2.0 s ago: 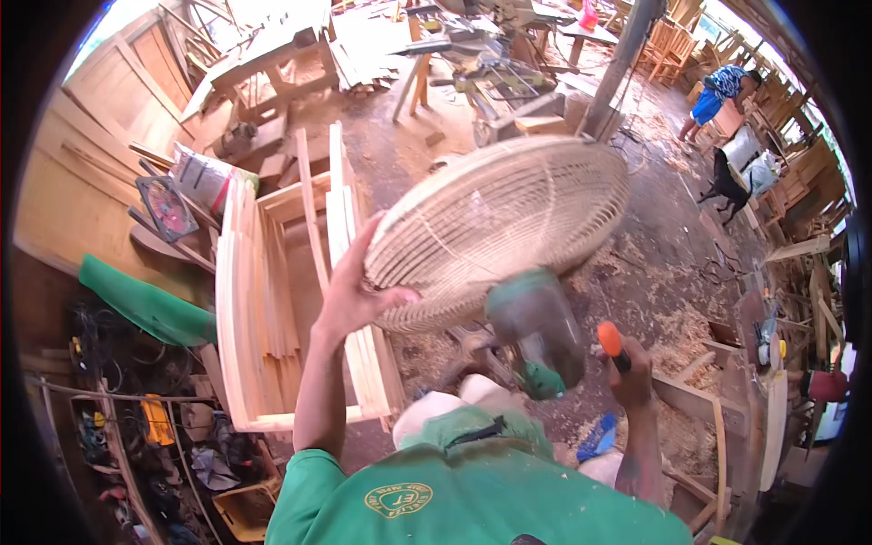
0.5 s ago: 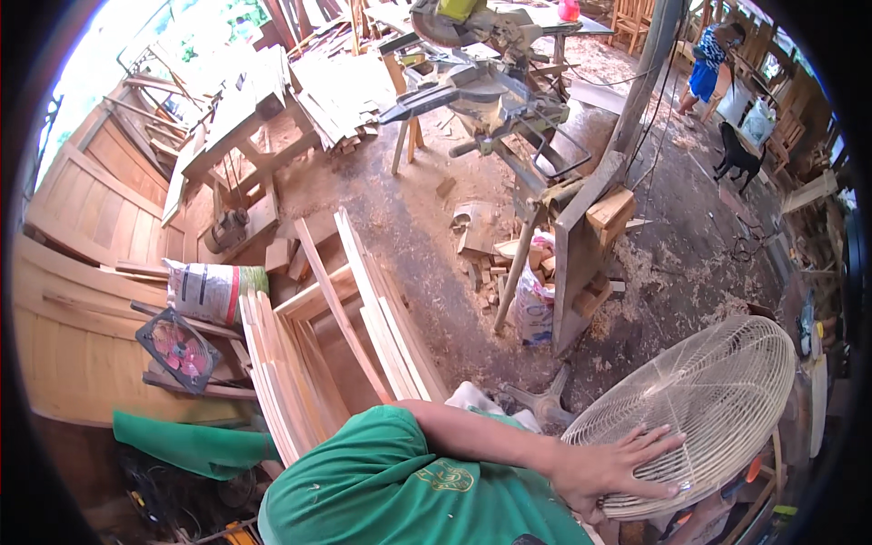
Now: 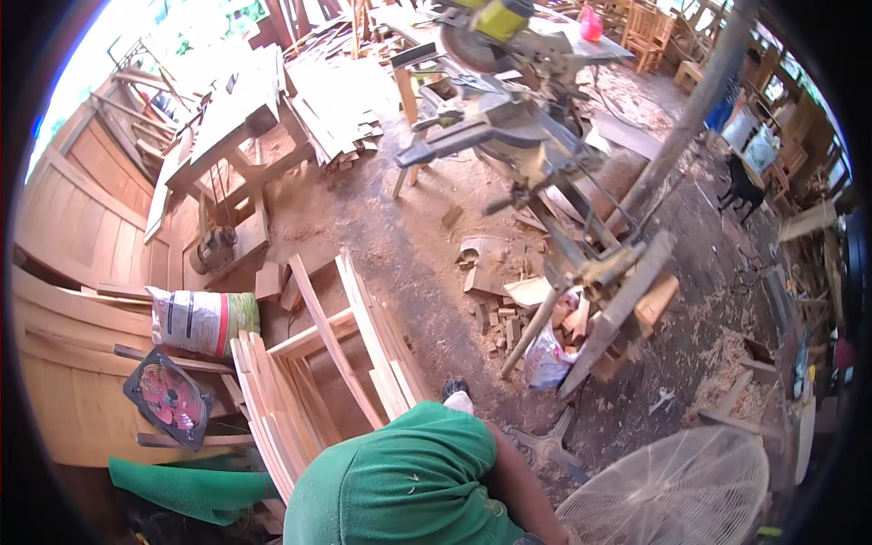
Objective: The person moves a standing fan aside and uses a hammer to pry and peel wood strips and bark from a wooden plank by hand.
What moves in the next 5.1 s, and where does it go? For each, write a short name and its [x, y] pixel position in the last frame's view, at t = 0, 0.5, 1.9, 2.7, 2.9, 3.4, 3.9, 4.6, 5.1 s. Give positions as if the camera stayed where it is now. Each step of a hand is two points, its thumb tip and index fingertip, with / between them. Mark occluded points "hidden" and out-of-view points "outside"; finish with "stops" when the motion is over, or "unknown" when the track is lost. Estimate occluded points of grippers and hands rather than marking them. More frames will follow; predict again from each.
standing fan with white wire cage: [668, 497] [620, 416] hidden hidden hidden hidden hidden hidden hidden
orange and black claw hammer: [751, 495] [810, 295] [376, 42] [269, 53] [266, 73] [261, 58] [268, 73] [271, 59] [263, 60]
left hand: outside [555, 385]/[563, 387] [274, 84]/[259, 91] [261, 106]/[253, 118] [275, 110]/[263, 130] [280, 109]/[266, 132] [280, 96]/[263, 112] stops

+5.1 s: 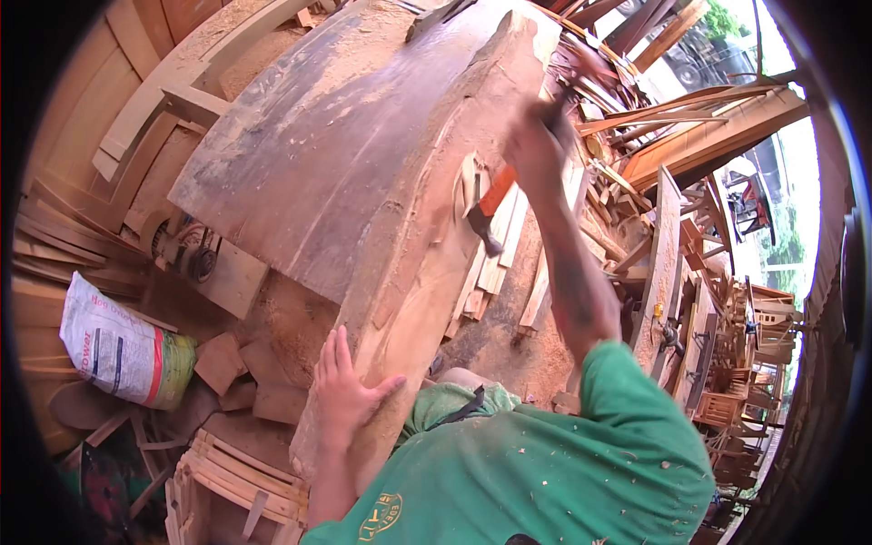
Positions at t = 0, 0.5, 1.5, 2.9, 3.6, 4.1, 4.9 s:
orange and black claw hammer: [518, 166] [630, 340] [603, 209] [536, 121] [566, 171] [557, 140] [550, 112]
left hand: [403, 376]/[339, 326] [460, 242]/[434, 181] [437, 315]/[379, 246] [438, 309]/[393, 265] [510, 143]/[485, 106] [476, 160]/[454, 121] [489, 167]/[479, 124]
right hand: [521, 99]/[533, 122] [652, 314]/[642, 322] [613, 145]/[609, 181] [538, 63]/[543, 93] [571, 142]/[564, 154] [546, 111]/[549, 118] [554, 54]/[555, 81]

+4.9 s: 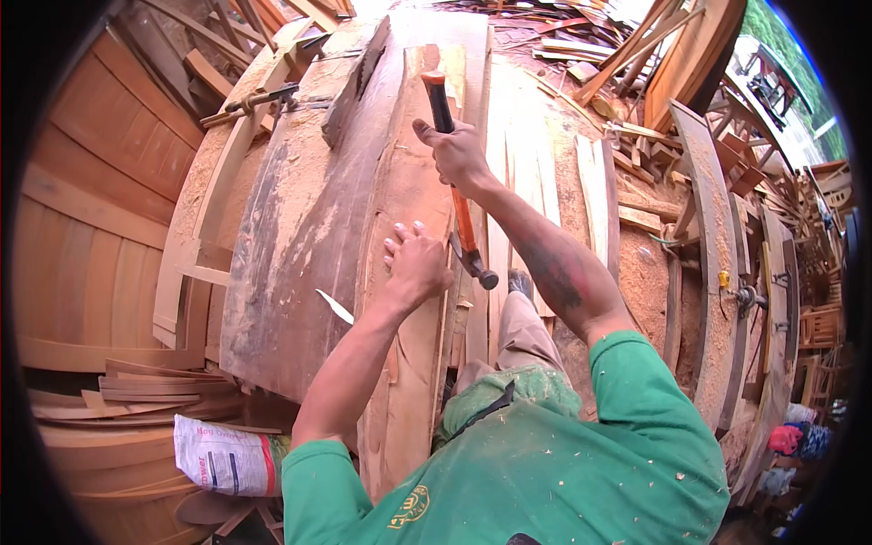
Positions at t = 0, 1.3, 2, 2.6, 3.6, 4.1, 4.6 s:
orange and black claw hammer: [455, 184] [441, 169] [547, 223] [478, 193] [566, 278] [610, 328] [604, 240]
long flat wood strip: [411, 218] [408, 217] [419, 198] [407, 200] [407, 186] [399, 186] [392, 163]
left hand: [435, 265]/[411, 221] [420, 256]/[417, 245] [422, 268]/[410, 230] [425, 261]/[405, 253] [412, 196]/[395, 214] [392, 209]/[387, 232] [365, 242]/[362, 251]
right hand: [419, 114]/[442, 142] [399, 109]/[426, 135] [577, 170]/[564, 203] [460, 124]/[472, 158] [577, 240]/[577, 255] [612, 293]/[611, 312] [593, 232]/[595, 233]

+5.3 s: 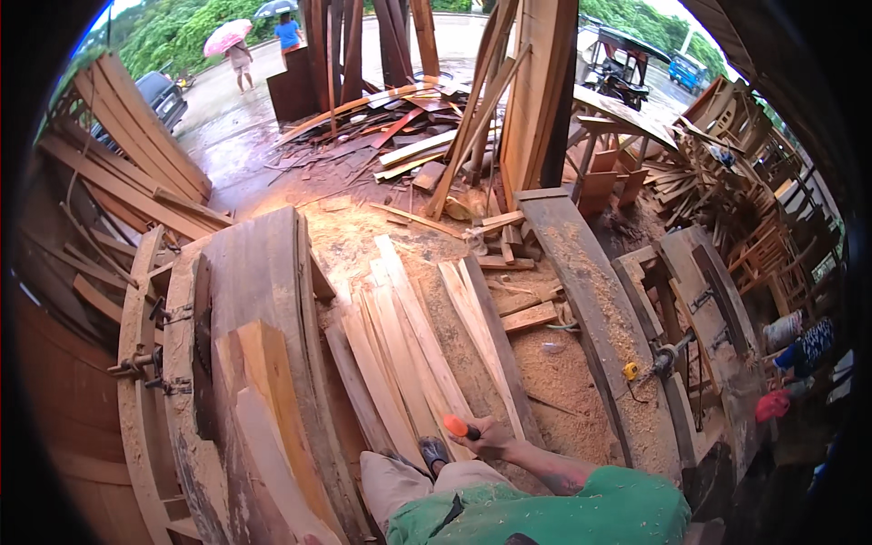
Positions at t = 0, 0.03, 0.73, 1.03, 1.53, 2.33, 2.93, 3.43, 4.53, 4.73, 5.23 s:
orange and black claw hammer: [470, 432] [468, 431] [533, 444] [518, 460] [396, 402] [288, 420] [311, 388] [260, 380] [240, 372] [270, 385] [289, 417]
long flat wood strip: [279, 470] [274, 474] [347, 206] [396, 134] hidden hidden hidden hidden hidden hidden hidden
left hand: [296, 544]/outside outside [340, 194]/[314, 204] [431, 282]/[418, 259] [296, 464]/[263, 470] [289, 471]/[258, 484] [297, 479]/[261, 490] [295, 475]/[265, 487] [228, 367]/[231, 363] [210, 364]/[211, 354] [214, 406]/[216, 396]
right hand: [452, 435]/[454, 431] [450, 434]/[453, 430] [513, 439]/[520, 440] [497, 452]/[507, 456] [376, 409]/[390, 404] [310, 433]/[292, 442] [297, 396]/[314, 343] [255, 394]/[261, 377] [242, 390]/[250, 373] [272, 394]/[272, 381] [293, 421]/[287, 410]

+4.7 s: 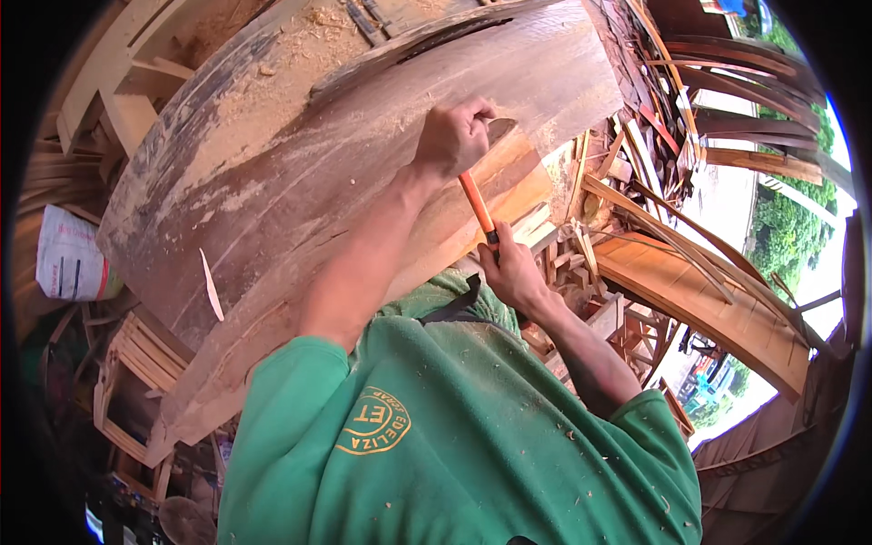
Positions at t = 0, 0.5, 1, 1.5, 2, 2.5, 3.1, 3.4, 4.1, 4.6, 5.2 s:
orange and black claw hammer: [488, 229] [455, 259] [460, 254] [460, 248] [474, 275] [489, 310] [516, 364] [526, 328] [526, 245] [554, 198] [518, 247]
small pointed bark piece: hidden hidden hidden hidden hidden hidden [579, 197] [557, 114] [547, 112] stops
left hand: [475, 112]/[492, 111] [422, 155]/[440, 153] [439, 160]/[454, 159] [393, 146]/[407, 140] [437, 177]/[452, 181] [439, 199]/[456, 198] [597, 251]/[565, 233] [532, 146]/[504, 121] [547, 136]/[532, 152] [492, 96]/[490, 114] [547, 137]/[529, 154]
right hand: [483, 243]/[491, 225] [454, 270]/[459, 250] [458, 266]/[463, 249] [468, 267]/[474, 253] [478, 288]/[481, 277] [509, 350]/[506, 319] [501, 371]/[505, 370] [510, 344]/[519, 332] [529, 269]/[535, 259] [552, 228]/[566, 226] [515, 266]/[522, 257]

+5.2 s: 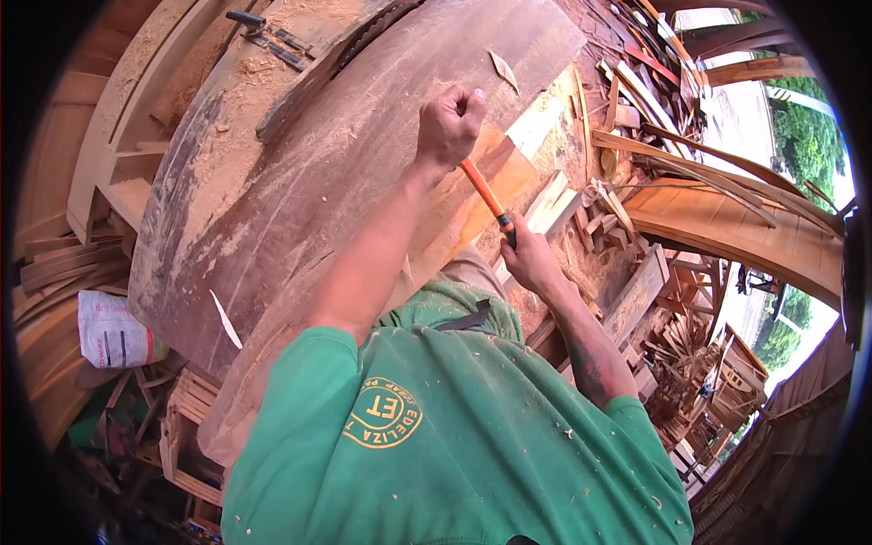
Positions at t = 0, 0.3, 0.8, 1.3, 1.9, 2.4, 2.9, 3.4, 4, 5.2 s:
orange and black claw hammer: [501, 218] [508, 225] [519, 217] [473, 255] [437, 298] [425, 284] [419, 299] [410, 275] [405, 303] [395, 318]
left hand: [481, 91]/[470, 116] [454, 107]/[451, 129] [443, 112]/[443, 133] [439, 133]/[431, 161] [418, 167]/[408, 191] [401, 131]/[399, 153] [381, 162]/[375, 184] [348, 159]/[351, 180] [345, 176]/[344, 201] [357, 184]/[352, 206]
right hand: [503, 239]/[510, 227] [529, 248]/[528, 239] [541, 236]/[540, 228] [475, 277]/[479, 262] [437, 320]/[442, 310] [421, 310]/[440, 310] [426, 325]/[430, 307] [418, 312]/[442, 304] [421, 339]/[429, 322] [418, 365]/[426, 347]

